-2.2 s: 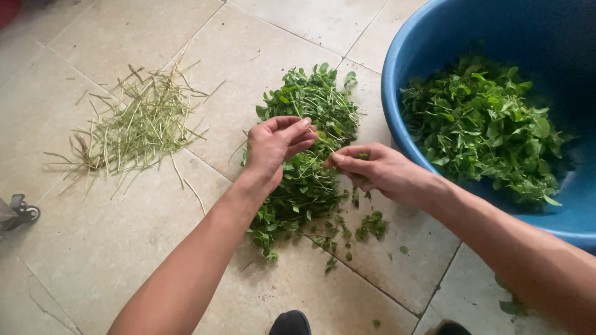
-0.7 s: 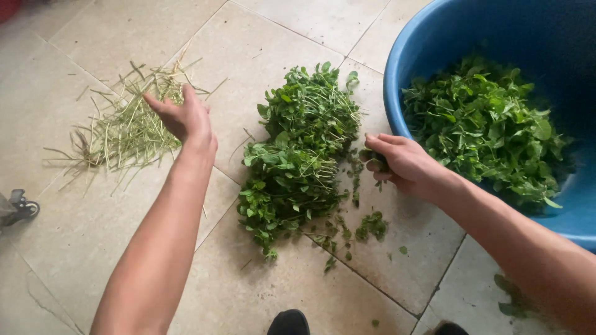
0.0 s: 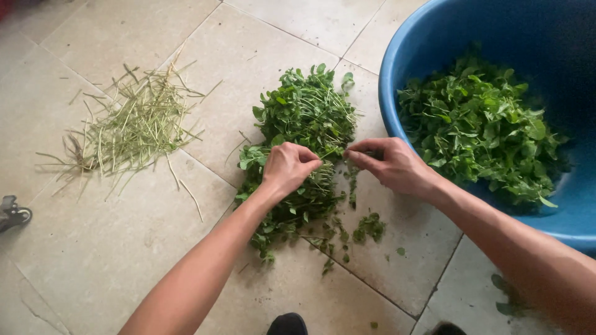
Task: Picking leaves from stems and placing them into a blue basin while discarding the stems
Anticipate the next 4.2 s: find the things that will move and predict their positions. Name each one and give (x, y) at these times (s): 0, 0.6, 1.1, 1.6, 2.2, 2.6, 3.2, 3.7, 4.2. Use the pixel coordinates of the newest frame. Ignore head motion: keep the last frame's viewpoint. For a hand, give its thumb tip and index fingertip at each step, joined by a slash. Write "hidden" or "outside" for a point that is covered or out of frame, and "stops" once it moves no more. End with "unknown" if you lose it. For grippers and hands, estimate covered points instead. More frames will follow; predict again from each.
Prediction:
long-stemmed herb sprig: hidden hidden hidden (298, 216) (334, 162) (338, 165) (334, 165) (334, 152) (335, 170)
handful of plucked green leaves: (369, 155) (361, 155) (372, 166) (377, 171) (369, 156) (373, 149) (364, 159) (372, 145) (365, 154)
left hand: (315, 164)/(317, 161) (318, 160)/(321, 161) (284, 199)/(285, 198) (303, 211)/(304, 207) (326, 174)/(326, 160) (329, 185)/(333, 178) (329, 151)/(329, 145) (328, 159)/(329, 154) (326, 173)/(334, 166)
right hand: (348, 158)/(346, 156) (344, 158)/(346, 160) (362, 148)/(360, 158) (355, 155)/(356, 162) (346, 141)/(336, 148) (345, 139)/(346, 140) (340, 165)/(336, 170) (352, 129)/(348, 139) (341, 159)/(345, 162)

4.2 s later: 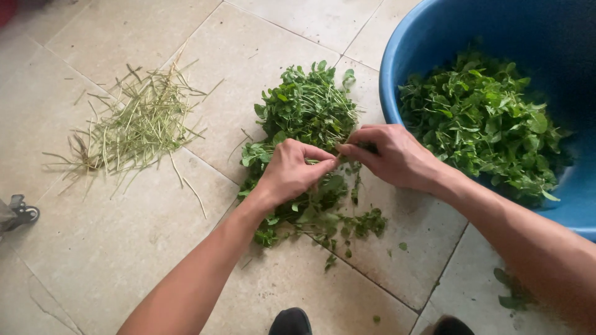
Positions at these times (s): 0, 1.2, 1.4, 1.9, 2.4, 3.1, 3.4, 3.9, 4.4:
long-stemmed herb sprig: (337, 164) (324, 147) (324, 144) (327, 143) (326, 135) (295, 122) (297, 121) (302, 121) (297, 124)
handful of plucked green leaves: (367, 148) (357, 153) (357, 154) (367, 150) (352, 154) (368, 152) (363, 155) (361, 140) (369, 142)
left hand: (329, 167)/(336, 160) (320, 134)/(315, 136) (322, 129)/(317, 132) (324, 131)/(312, 127) (329, 129)/(320, 123) (297, 110)/(285, 105) (297, 108)/(285, 109) (308, 111)/(295, 118) (320, 120)/(306, 125)
right hand: (343, 153)/(348, 156) (335, 158)/(331, 154) (336, 157)/(330, 154) (346, 129)/(354, 150) (337, 151)/(334, 153) (351, 149)/(340, 139) (348, 154)/(346, 152) (337, 137)/(334, 122) (356, 132)/(356, 134)

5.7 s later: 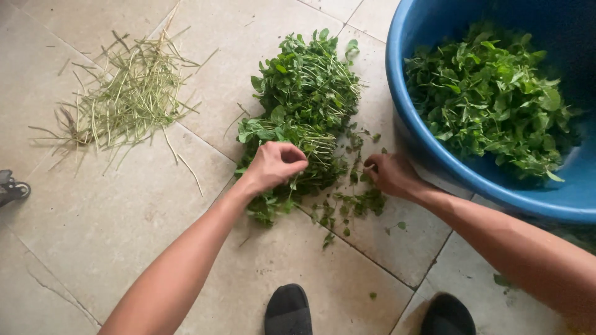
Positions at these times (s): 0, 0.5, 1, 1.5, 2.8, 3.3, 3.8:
thin leafy herb sprig: (300, 175) (312, 156) (334, 135) (316, 126) (331, 118) (334, 120) hidden
handful of plucked green leaves: (374, 167) (380, 165) (369, 127) (370, 130) (360, 132) (362, 138) (377, 152)
left hand: (304, 166)/(305, 161) (314, 134)/(310, 129) (330, 144)/(329, 136) (317, 133)/(311, 126) (330, 111)/(327, 108) (335, 106)/(328, 110) (251, 104)/(224, 86)
right hand: (367, 172)/(365, 167) (363, 170)/(366, 168) (348, 119)/(343, 117) (351, 117)/(352, 133) (336, 129)/(334, 135) (340, 131)/(336, 138) (373, 125)/(369, 133)

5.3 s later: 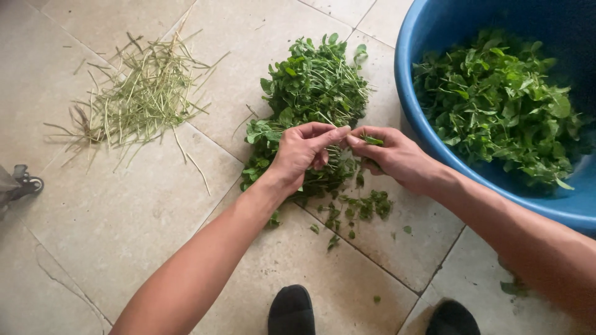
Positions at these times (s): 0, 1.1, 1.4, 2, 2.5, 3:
slender leafy herb sprig: hidden (315, 203) (312, 200) (337, 140) (343, 137) (358, 138)
handful of plucked green leaves: (371, 149) (378, 162) (380, 159) (366, 153) (370, 144) (382, 127)
left hand: (343, 132)/(336, 132) (310, 202)/(312, 204) (321, 201)/(322, 196) (337, 123)/(333, 117) (342, 123)/(337, 111) (366, 163)/(365, 133)
right hand: (349, 141)/(344, 145) (357, 149)/(358, 160) (362, 146)/(360, 156) (337, 156)/(340, 155) (344, 141)/(341, 150) (346, 129)/(350, 133)

